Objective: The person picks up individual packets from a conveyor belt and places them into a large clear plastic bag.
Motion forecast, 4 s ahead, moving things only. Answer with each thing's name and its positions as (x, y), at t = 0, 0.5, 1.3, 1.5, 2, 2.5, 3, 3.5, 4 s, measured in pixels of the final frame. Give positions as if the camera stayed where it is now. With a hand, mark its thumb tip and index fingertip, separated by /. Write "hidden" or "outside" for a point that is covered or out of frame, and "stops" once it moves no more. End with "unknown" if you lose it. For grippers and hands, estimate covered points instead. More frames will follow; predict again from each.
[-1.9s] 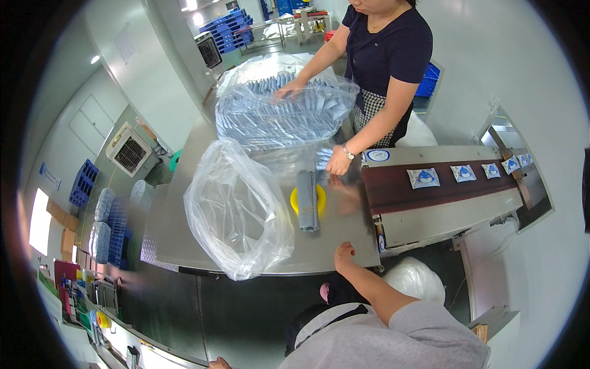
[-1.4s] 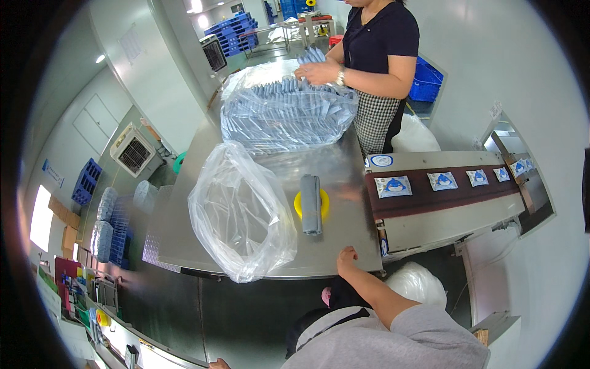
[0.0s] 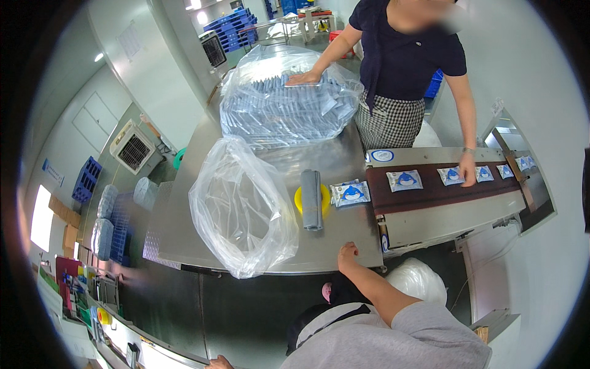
left hand: (218, 358)/(217, 360) (216, 355)/(216, 359) (216, 357)/(218, 361) (217, 355)/(217, 359) (220, 353)/(217, 358) (221, 356)/(213, 361) (225, 359)/(220, 363) (250, 239)/(246, 230) (270, 243)/(268, 231)

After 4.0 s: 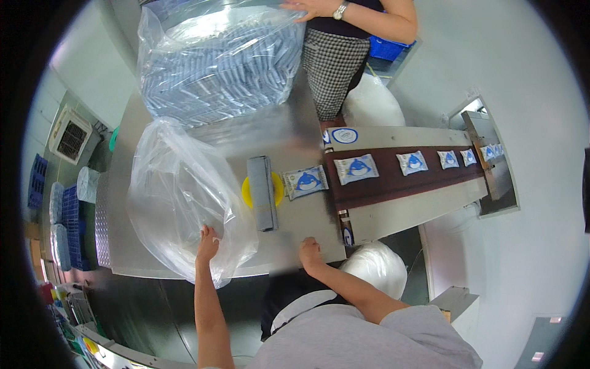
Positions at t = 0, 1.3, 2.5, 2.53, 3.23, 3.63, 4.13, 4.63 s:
large clear plastic bag: (191, 201) (183, 215) (194, 210) (195, 209) (203, 211) (194, 211) stops
stack of blue and white packets: hidden (366, 168) (194, 205) (184, 204) (173, 159) (171, 160) (168, 152) (168, 152)
left hand: (215, 241)/(211, 227) (221, 262)/(209, 243) (231, 238)/(219, 220) (233, 240)/(221, 222) (238, 255)/(232, 236) (192, 189)/(183, 178) (184, 189)/(175, 172) (181, 189)/(176, 172)
right hand: (313, 249)/(313, 247) (364, 176)/(360, 166) (221, 221)/(212, 188) (210, 219)/(203, 186) (183, 168)/(172, 148) (182, 171)/(173, 150) (293, 248)/(297, 245) (340, 209)/(338, 203)

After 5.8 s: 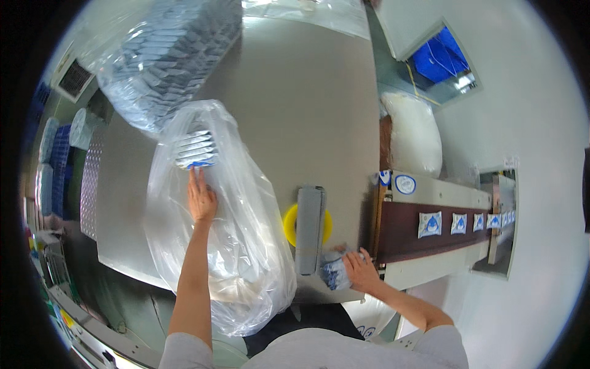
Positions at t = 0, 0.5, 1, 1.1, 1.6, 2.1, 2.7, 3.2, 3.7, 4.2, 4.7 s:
stack of blue and white packets: (338, 270) (265, 256) (195, 178) (195, 177) (187, 165) stops
stack of blue and white packets: hidden hidden hidden hidden hidden (351, 228) (351, 228) (351, 228) (349, 240) (347, 293) (194, 198)
left hand: (206, 190)/(201, 167) (215, 189)/(204, 166) (215, 203)/(212, 193) (216, 204)/(213, 194) (215, 207)/(203, 190) (201, 209)/(190, 191) (198, 205)/(187, 190) (202, 206)/(194, 190) (203, 204)/(195, 187) (211, 203)/(202, 186) (222, 231)/(215, 213)
right hand: (354, 279)/(349, 257) (277, 289)/(275, 236) (204, 184)/(190, 159) (206, 183)/(191, 157) (261, 239)/(262, 227) (320, 294)/(325, 293) (391, 251)/(390, 246) (430, 237)/(431, 221) (362, 259)/(357, 223) (354, 312)/(347, 277) (202, 207)/(192, 179)

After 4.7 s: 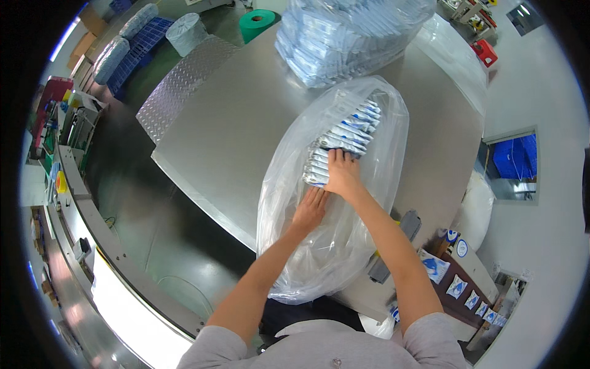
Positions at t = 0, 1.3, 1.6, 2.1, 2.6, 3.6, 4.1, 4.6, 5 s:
stack of blue and white packets: (323, 169) (335, 167) stops
stack of blue and white packets: hidden (407, 254) (407, 254) (407, 254) (424, 263) (369, 311) (316, 193) (316, 192) (323, 199)
left hand: (324, 207)/(327, 189) (303, 202)/(311, 181) (304, 201)/(312, 181) (308, 203)/(316, 183) (308, 202)/(316, 182) (317, 206)/(321, 184) (312, 227)/(313, 212) (306, 233)/(310, 210) (305, 233)/(308, 208)
right hand: (325, 180)/(333, 153) (364, 296)/(373, 297) (364, 295)/(375, 295) (455, 284)/(457, 275) (440, 278)/(443, 265) (368, 332)/(380, 300) (323, 201)/(328, 178) (321, 192)/(327, 176) (363, 288)/(370, 284)

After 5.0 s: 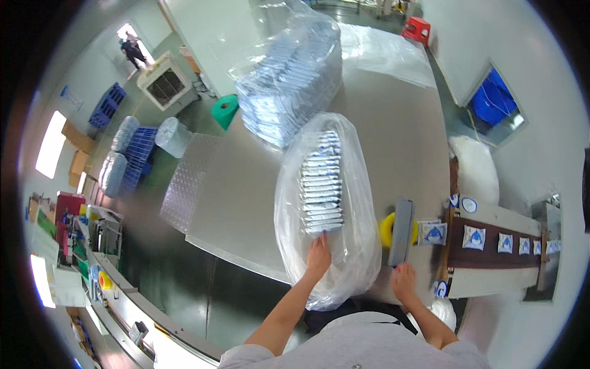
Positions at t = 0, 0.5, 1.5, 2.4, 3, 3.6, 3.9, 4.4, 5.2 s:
stack of blue and white packets: (431, 232) (431, 232) (431, 232) (429, 280) (322, 247) stops
blue and white packet: hidden hidden hidden hidden hidden hidden hidden (537, 256) (486, 249)
left hand: (329, 253)/(322, 232) (325, 250)/(318, 238) (314, 252)/(308, 231) (321, 251)/(315, 229) (339, 258)/(335, 245) (333, 273)/(327, 259) (326, 273)/(320, 260) (322, 275)/(317, 256) (320, 274)/(315, 258)
right hand: (391, 275)/(396, 270) (395, 292)/(400, 290) (477, 244)/(477, 234) (428, 288)/(433, 269) (332, 259)/(323, 233) (327, 248)/(321, 232) (382, 277)/(386, 270) (394, 292)/(400, 290) (479, 249)/(479, 238)

